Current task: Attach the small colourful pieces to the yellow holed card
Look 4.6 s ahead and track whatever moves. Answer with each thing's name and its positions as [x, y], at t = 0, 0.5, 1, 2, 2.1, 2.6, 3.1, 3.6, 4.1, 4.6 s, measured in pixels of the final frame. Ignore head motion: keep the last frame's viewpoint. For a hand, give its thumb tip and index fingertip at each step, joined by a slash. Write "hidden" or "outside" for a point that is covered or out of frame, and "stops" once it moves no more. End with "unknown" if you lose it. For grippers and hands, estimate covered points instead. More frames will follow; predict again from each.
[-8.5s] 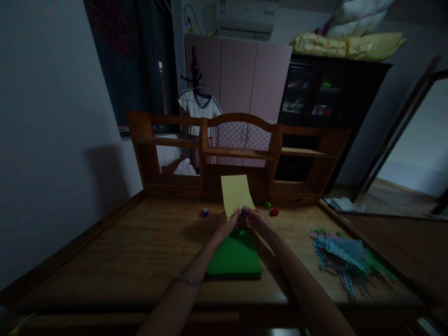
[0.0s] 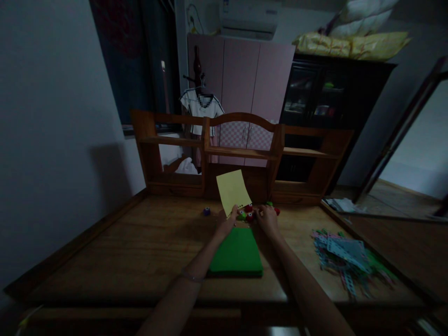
yellow paper sheet with punched holes: [233, 190] [236, 190] [239, 190] [240, 188] [241, 188] [242, 187] [243, 187] stops
right hand: [257, 209]/[257, 210] [259, 201]/[256, 200] [251, 206]/[249, 209] [255, 204]/[254, 208] [255, 204]/[254, 207] [257, 203]/[255, 206] [258, 203]/[257, 206] [259, 203]/[257, 205] stops

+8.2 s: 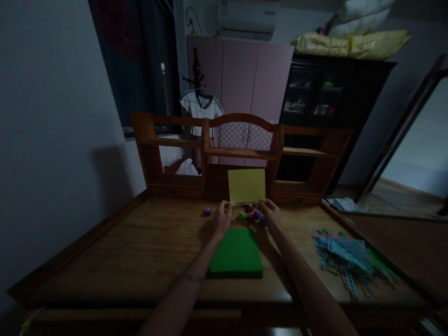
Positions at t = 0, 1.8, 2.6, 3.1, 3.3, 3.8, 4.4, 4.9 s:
right hand: [261, 203]/[260, 202] [261, 203]/[260, 202] [261, 203]/[259, 202] [261, 203]/[259, 202] [261, 203]/[259, 202] [259, 203]/[260, 203] [250, 210]/[250, 207] [252, 205]/[254, 211]

